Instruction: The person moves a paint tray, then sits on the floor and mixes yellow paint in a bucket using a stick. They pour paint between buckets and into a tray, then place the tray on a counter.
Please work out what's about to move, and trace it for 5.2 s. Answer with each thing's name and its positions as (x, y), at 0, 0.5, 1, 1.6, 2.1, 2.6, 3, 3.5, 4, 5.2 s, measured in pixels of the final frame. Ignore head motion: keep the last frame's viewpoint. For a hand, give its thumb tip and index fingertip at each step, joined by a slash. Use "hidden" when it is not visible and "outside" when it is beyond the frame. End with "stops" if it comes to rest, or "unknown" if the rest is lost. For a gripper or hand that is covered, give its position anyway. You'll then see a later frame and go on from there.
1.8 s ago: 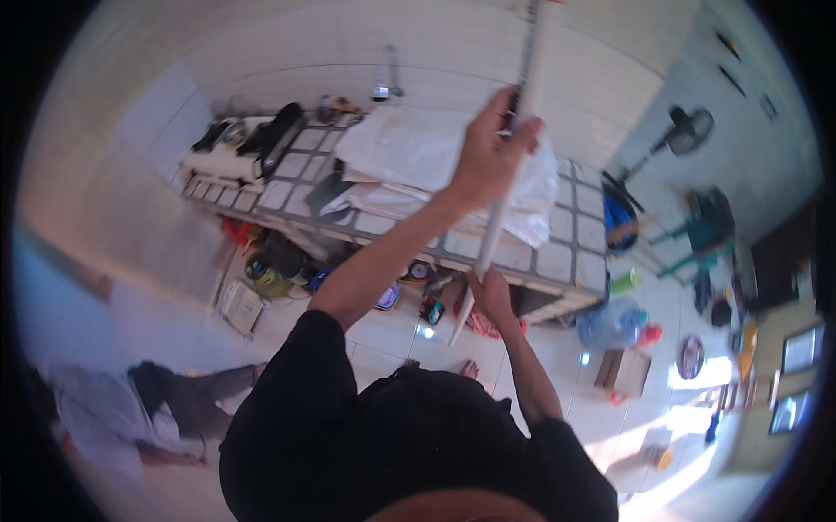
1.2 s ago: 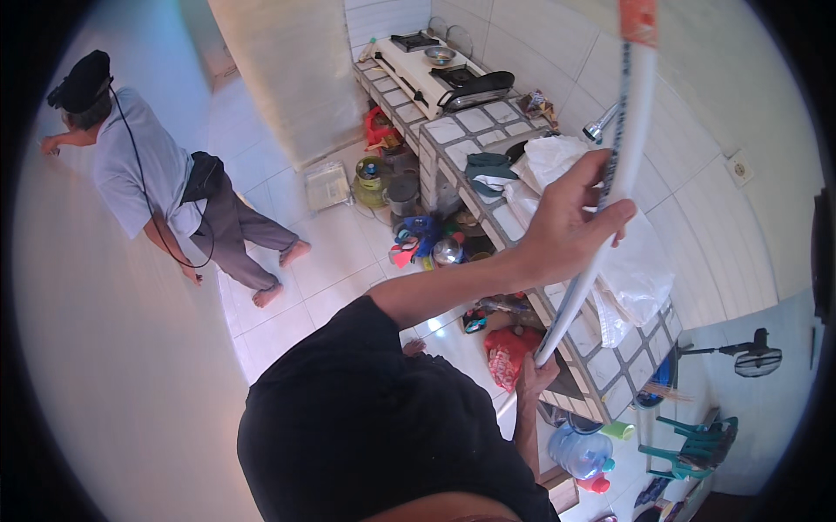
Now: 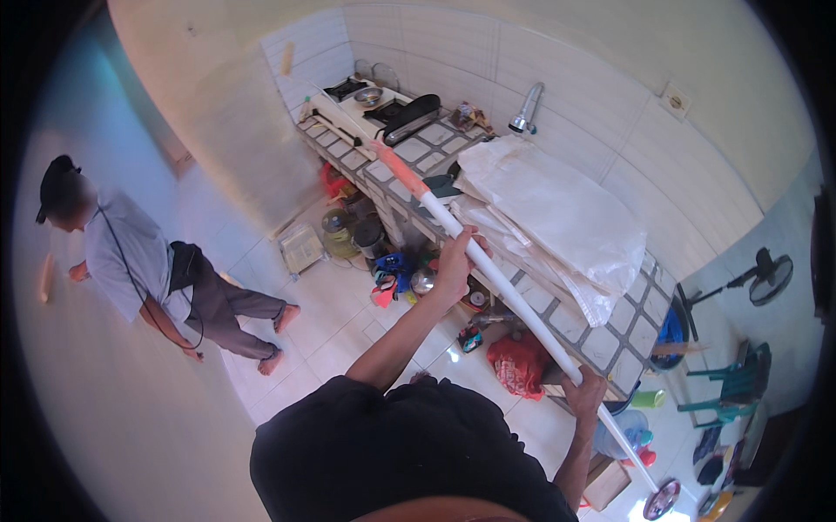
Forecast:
paint roller on long white pole: (478, 257) (482, 254) (479, 246) (487, 241) (483, 242) (477, 243) (476, 237) (475, 236) (470, 236) (522, 294)
left hand: (465, 229)/(475, 232) (464, 227)/(469, 239) (471, 232)/(472, 252) (470, 227)/(472, 252) (474, 226)/(471, 252) (462, 228)/(465, 247) (466, 228)/(463, 236) (472, 223)/(462, 235) (439, 264)/(429, 264) (407, 326)/(404, 335)
right hand: (566, 375)/(575, 376) (566, 333)/(576, 329) (562, 325)/(570, 320) (562, 318)/(569, 307) (558, 319)/(569, 308) (554, 321)/(563, 306) (558, 314)/(565, 301) (557, 314)/(566, 299) (554, 313)/(565, 298) (509, 364)/(530, 346)

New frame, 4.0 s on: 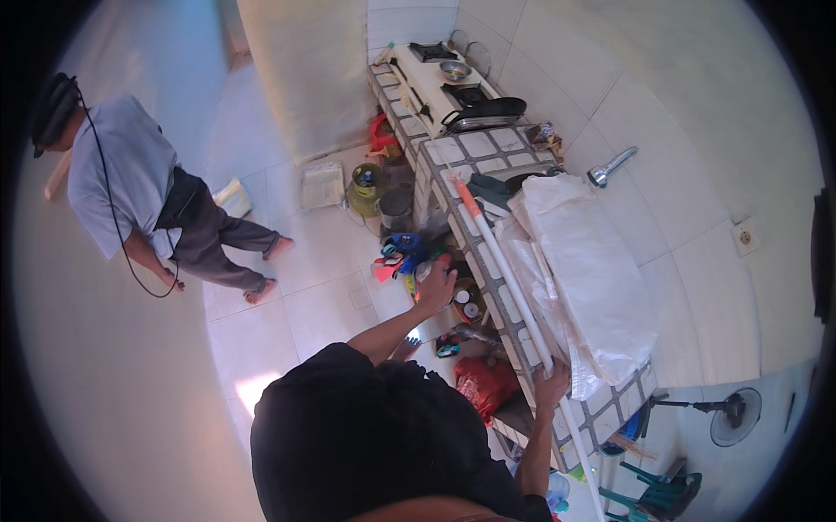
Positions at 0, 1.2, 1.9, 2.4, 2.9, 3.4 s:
paint roller on long white pole: (507, 274) (542, 375) stops
left hand: (455, 273)/(445, 267) (397, 317)/(389, 323) (384, 342)/(377, 341) (393, 376)/(388, 373) (396, 411)/(393, 408) (374, 384)/(373, 382)
right hand: (541, 368)/(557, 358) (481, 401)/(508, 394) (410, 421)/(427, 427) (383, 463)/(383, 466) (364, 488)/(362, 485) (360, 489)/(356, 490)

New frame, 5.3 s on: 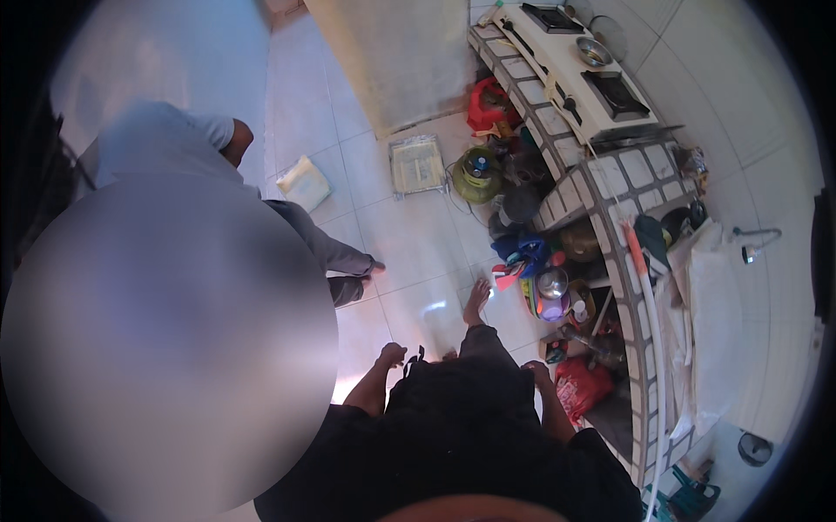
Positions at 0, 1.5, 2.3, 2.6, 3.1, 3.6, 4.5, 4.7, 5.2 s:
large gray paint tray: (417, 166) (416, 162) (393, 172) (387, 153) (398, 105) (446, 58) (678, 212) (694, 286) (693, 434)
left hand: (406, 345)/(403, 353) (395, 196)/(405, 194) (370, 220)/(385, 225) (356, 204)/(374, 212) (349, 119)/(352, 125) (380, 27)/(396, 38) (712, 165)/(700, 175) (742, 250)/(729, 253) (741, 424)/(728, 424)
right hand: (519, 367)/(521, 368) (464, 270)/(475, 261) (474, 271)/(494, 248) (474, 278)/(498, 269) (517, 302)/(520, 312) (491, 329)/(490, 337) (490, 413)/(480, 412) (508, 439)/(498, 437) (457, 458)/(447, 454)

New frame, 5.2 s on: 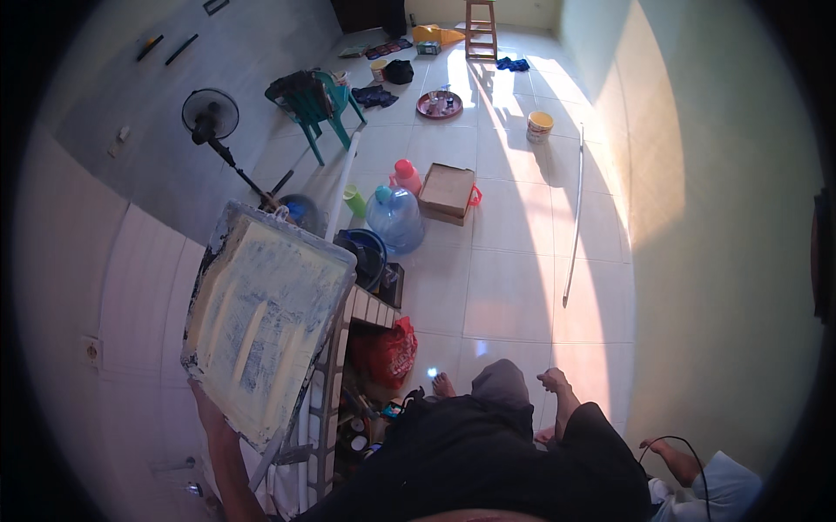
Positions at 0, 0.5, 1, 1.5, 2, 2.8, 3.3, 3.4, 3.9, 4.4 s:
large gray paint tray: (265, 324) (369, 181) (443, 122) (432, 104) (398, 80) (356, 56) (325, 86) (323, 88) (316, 87) hidden
left hand: (195, 376)/(214, 362) (290, 207)/(312, 203) (385, 131)/(395, 136) (393, 117)/(395, 125) unknown
right hand: (538, 376)/(544, 384) (572, 317)/(575, 324) (595, 202)/(597, 207) (579, 201)/(581, 207) (541, 124)/(545, 130) (472, 98)/(478, 103) (431, 84)/(435, 86) (425, 80)/(429, 83) (427, 87)/(430, 89) (410, 78)/(415, 81)

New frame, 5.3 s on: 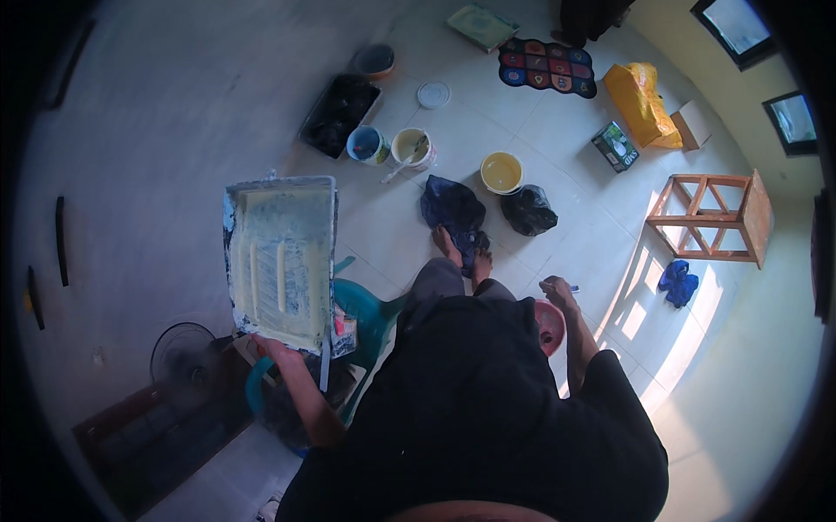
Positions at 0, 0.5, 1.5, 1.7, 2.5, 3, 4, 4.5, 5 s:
large gray paint tray: hidden hidden (327, 273) (330, 275) (382, 266) (426, 263) (428, 244) (427, 227) (429, 220)
bucket of yellow paint: (500, 174) (500, 174) (500, 174) (500, 174) (500, 174) (500, 174) (501, 176) (480, 154) (476, 151)
right hand: (544, 286)/(547, 286) (548, 298)/(553, 302) (553, 261)/(558, 262) (564, 274)/(570, 278) (558, 292)/(563, 292) (561, 276)/(564, 278) (524, 172)/(530, 175) (501, 154)/(506, 160) (483, 135)/(495, 126)

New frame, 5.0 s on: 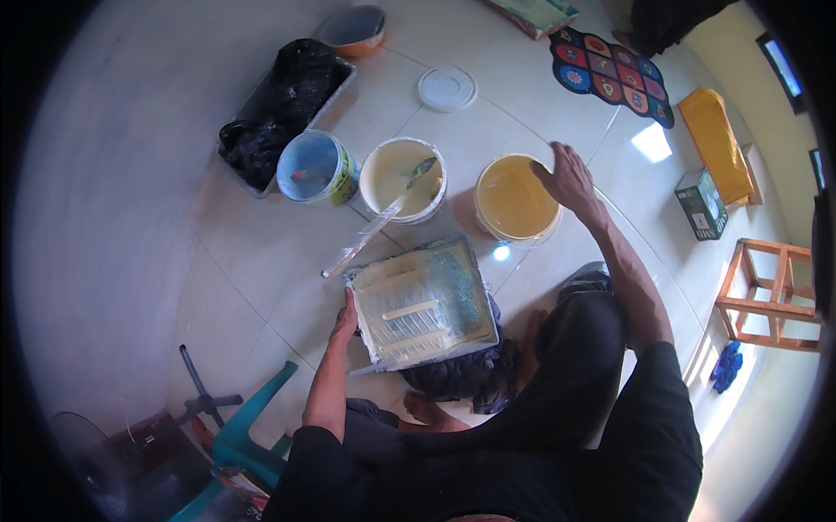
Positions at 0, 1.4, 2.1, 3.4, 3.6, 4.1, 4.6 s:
white bucket of cream paint: (404, 180) (399, 171) (419, 153) (448, 162) stops
wooden stirring stick: (367, 234) (336, 194) (355, 116) (460, 91) (457, 91) (498, 93) (526, 100)
left hand: (349, 288)/(360, 306) (364, 180)/(354, 184) (382, 132)/(359, 127) (434, 127)/(415, 102) (436, 127)/(415, 100) (453, 124)/(439, 99) (465, 123)/(451, 100)
right hand: (533, 170)/(552, 155) (424, 137)/(428, 133) (454, 129)/(453, 138) (471, 130)/(468, 132) (472, 130)/(471, 131) (476, 124)/(476, 129) (485, 130)/(475, 132)

